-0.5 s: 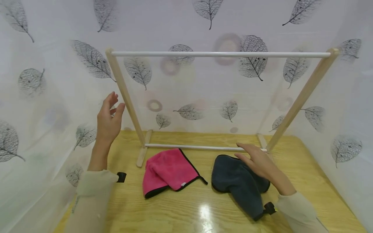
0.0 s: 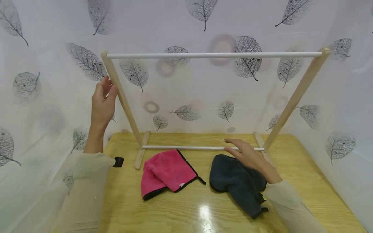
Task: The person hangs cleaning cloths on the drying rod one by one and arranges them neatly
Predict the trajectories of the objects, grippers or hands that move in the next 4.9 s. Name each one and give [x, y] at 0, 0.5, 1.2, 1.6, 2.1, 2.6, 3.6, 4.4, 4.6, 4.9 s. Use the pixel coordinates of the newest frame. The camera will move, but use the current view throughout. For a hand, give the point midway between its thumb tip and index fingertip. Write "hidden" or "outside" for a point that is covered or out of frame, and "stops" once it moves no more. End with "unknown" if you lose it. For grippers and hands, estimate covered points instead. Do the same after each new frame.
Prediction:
dark gray cleaning cloth: [239, 182] [239, 182] [239, 182] [237, 181] [237, 180] [235, 181] [235, 169] [240, 129] [245, 122] [255, 103]
left hand: [110, 80] [110, 71] [113, 68] stops
right hand: [225, 145] [218, 148] [215, 154] [214, 156] [214, 159] [216, 154] [227, 139] [251, 99] [259, 86] [273, 59]

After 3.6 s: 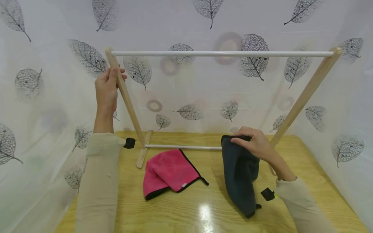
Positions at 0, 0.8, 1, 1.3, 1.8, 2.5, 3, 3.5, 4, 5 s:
dark gray cleaning cloth: [241, 171] [248, 130] [253, 123] [264, 103] [270, 80] [265, 83] [262, 86] stops
left hand: [118, 66] [118, 66] [118, 66] [118, 66] [118, 66] [118, 66] [115, 65] [114, 65] [126, 71] [196, 105]
right hand: [232, 140] [258, 99] [267, 86] [283, 58] [291, 29] unknown

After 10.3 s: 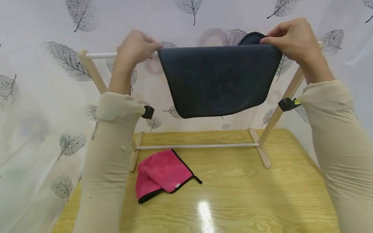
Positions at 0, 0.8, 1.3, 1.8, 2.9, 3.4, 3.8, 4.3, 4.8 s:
dark gray cleaning cloth: [218, 76] [219, 75] [217, 73] [218, 73] [214, 73] stops
left hand: [159, 44] [162, 52] [160, 39] [165, 50] [161, 43] [161, 50] [157, 44] [160, 48] [160, 50]
right hand: [264, 41] [265, 40] [265, 40] [268, 37] [263, 44] [265, 49] [265, 46] [264, 48] [264, 44]

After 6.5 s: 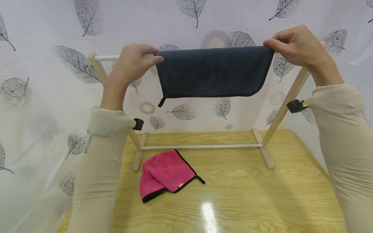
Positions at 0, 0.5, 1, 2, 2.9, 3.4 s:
dark gray cleaning cloth: [213, 72] [214, 72] [214, 71] [214, 72] [203, 73] [188, 73]
left hand: [161, 56] [154, 51] [151, 61] [162, 68] [148, 60] [135, 60]
right hand: [266, 48] [268, 45] [280, 37] [312, 44] stops

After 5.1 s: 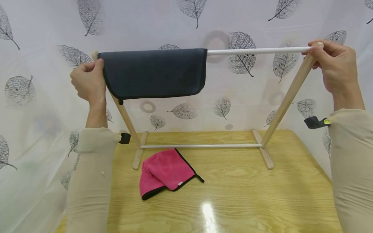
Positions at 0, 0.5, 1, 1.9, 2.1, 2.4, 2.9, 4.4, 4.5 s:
left hand: [98, 60] [99, 60] [90, 49] [100, 51] stops
right hand: [309, 46] [310, 46] [309, 46] [313, 45] [315, 51] [316, 60] [283, 85] [208, 157] [206, 160]

